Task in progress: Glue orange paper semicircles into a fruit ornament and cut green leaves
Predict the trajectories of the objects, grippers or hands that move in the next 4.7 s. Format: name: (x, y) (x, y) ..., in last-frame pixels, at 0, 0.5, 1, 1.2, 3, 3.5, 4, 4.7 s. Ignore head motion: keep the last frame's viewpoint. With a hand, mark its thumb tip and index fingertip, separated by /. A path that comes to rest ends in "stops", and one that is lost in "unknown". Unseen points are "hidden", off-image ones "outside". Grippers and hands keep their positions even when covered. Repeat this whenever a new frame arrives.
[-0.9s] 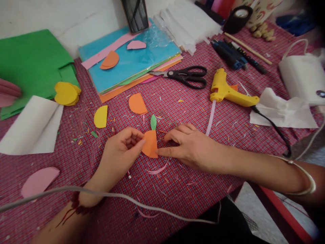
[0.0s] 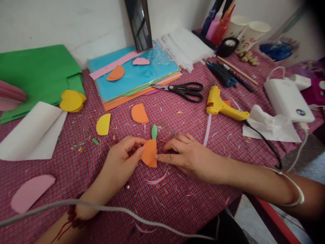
yellow hot glue gun: (221, 106) (221, 106) (221, 106) (221, 106) (221, 106) (218, 104) (251, 88) (193, 143)
orange paper semicircle: (139, 114) (139, 114) (139, 114) (139, 114) (121, 101) (142, 141) (127, 142) hidden
left hand: (145, 148)/(150, 146) (145, 149)/(146, 142) (143, 149)/(147, 143) (144, 149)/(148, 143) (117, 104)/(116, 106) (130, 155)/(135, 150) (127, 148)/(126, 144) (148, 174)/(156, 165)
right hand: (171, 161)/(155, 158) (171, 165)/(158, 164) (170, 167)/(157, 166) (169, 167)/(156, 166) (171, 166)/(164, 166) (218, 112)/(220, 91) (251, 99)/(230, 94) (186, 153)/(187, 149)

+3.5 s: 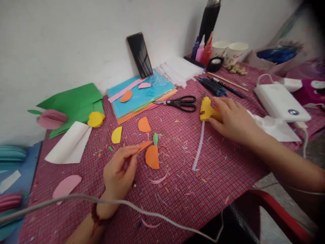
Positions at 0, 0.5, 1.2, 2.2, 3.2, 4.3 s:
yellow hot glue gun: (210, 112) (234, 97) (189, 147) (186, 153) (175, 164) (186, 145)
orange paper semicircle: (144, 146) (133, 146) hidden hidden hidden (158, 186)
left hand: (136, 156)/(139, 152) (133, 151)/(132, 148) (151, 174)/(158, 167) (150, 179)/(157, 179) (227, 223)/(227, 216) (156, 183)/(158, 173)
right hand: (208, 119)/(206, 102) (230, 106)/(216, 103) (179, 154)/(183, 152) (177, 160)/(177, 155) (174, 173)/(175, 167) (181, 155)/(182, 151)

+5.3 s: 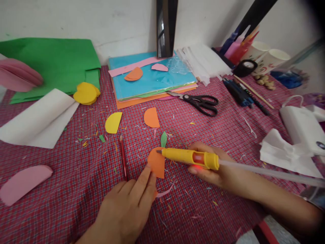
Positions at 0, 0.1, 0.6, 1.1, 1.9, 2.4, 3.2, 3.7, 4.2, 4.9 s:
yellow hot glue gun: (192, 158) (191, 159) (192, 168) (188, 168) (201, 162) (198, 160) (201, 173) (238, 125) (232, 130) (232, 130)
orange paper semicircle: (155, 195) (153, 194) (150, 192) (151, 193) hidden hidden hidden (122, 181) (159, 209) (158, 166)
left hand: (142, 191)/(155, 177) (140, 192)/(153, 178) (139, 189)/(152, 178) (140, 188)/(151, 177) (137, 189)/(151, 179) (139, 189)/(150, 178) (142, 184)/(151, 179) (133, 171)/(130, 168) (140, 209)/(162, 212) (153, 172)/(149, 177)
right hand: (188, 168)/(190, 163) (187, 170)/(189, 165) (186, 179)/(189, 172) (183, 181)/(186, 172) (195, 174)/(196, 167) (193, 173)/(195, 167) (197, 186)/(194, 175) (231, 132)/(247, 115) (219, 162)/(209, 161) (162, 164)/(168, 162)

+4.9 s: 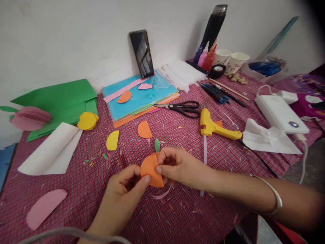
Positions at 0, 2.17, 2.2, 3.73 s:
orange paper semicircle: (152, 171) (155, 166) stops
left hand: (149, 176)/(147, 181) (139, 192)/(155, 178) (138, 193)/(155, 178) unknown
right hand: (155, 168)/(160, 166) (173, 177)/(157, 179) (173, 177)/(158, 179) (171, 152)/(157, 149)

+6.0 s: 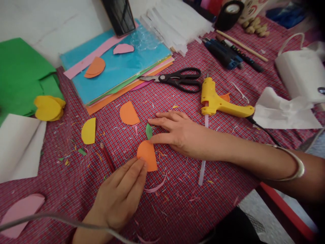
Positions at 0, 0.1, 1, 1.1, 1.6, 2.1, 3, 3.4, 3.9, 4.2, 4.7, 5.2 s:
yellow hot glue gun: (219, 103) (219, 103) (219, 103) (219, 103) (219, 103) (219, 103) (219, 103) (219, 103) (212, 102) (217, 100) (188, 141) (187, 144)
orange paper semicircle: (129, 114) (129, 114) (129, 114) (129, 114) (131, 116) (165, 134) (161, 115) (148, 142) hidden outside (122, 182) (132, 180)
orange paper semicircle: hidden hidden hidden hidden hidden (148, 124) hidden hidden (111, 159) stops
right hand: (164, 140)/(149, 141) (164, 140)/(149, 142) (166, 147)/(152, 154) (166, 143)/(151, 149) (169, 125)/(158, 127) (196, 156)/(173, 143) (172, 129)/(175, 128) (163, 156)/(167, 156) (221, 110)/(214, 100) (222, 108)/(223, 104) (189, 158)/(183, 152) (182, 162)/(175, 146)

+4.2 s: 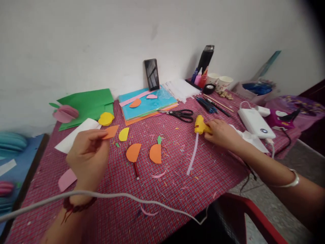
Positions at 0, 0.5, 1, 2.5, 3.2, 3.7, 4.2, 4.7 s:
yellow hot glue gun: (203, 127) (183, 142) (182, 143) (183, 143) (183, 150) (184, 154) (182, 144) (178, 144)
orange paper semicircle: (111, 132) (145, 156) (148, 162) (154, 171) (153, 171) (153, 171) (153, 170) hidden
left hand: (110, 137)/(108, 131) (140, 159)/(143, 159) (143, 162)/(145, 164) (146, 165)/(155, 161) (145, 166)/(154, 162) (146, 165)/(153, 163) (147, 165)/(153, 164) (145, 169)/(155, 162)
right hand: (206, 132)/(206, 130) (182, 149)/(180, 150) (178, 151)/(176, 146) (180, 151)/(176, 143) (180, 158)/(175, 150) (183, 162)/(176, 153) (177, 152)/(180, 150) (173, 150)/(179, 150)

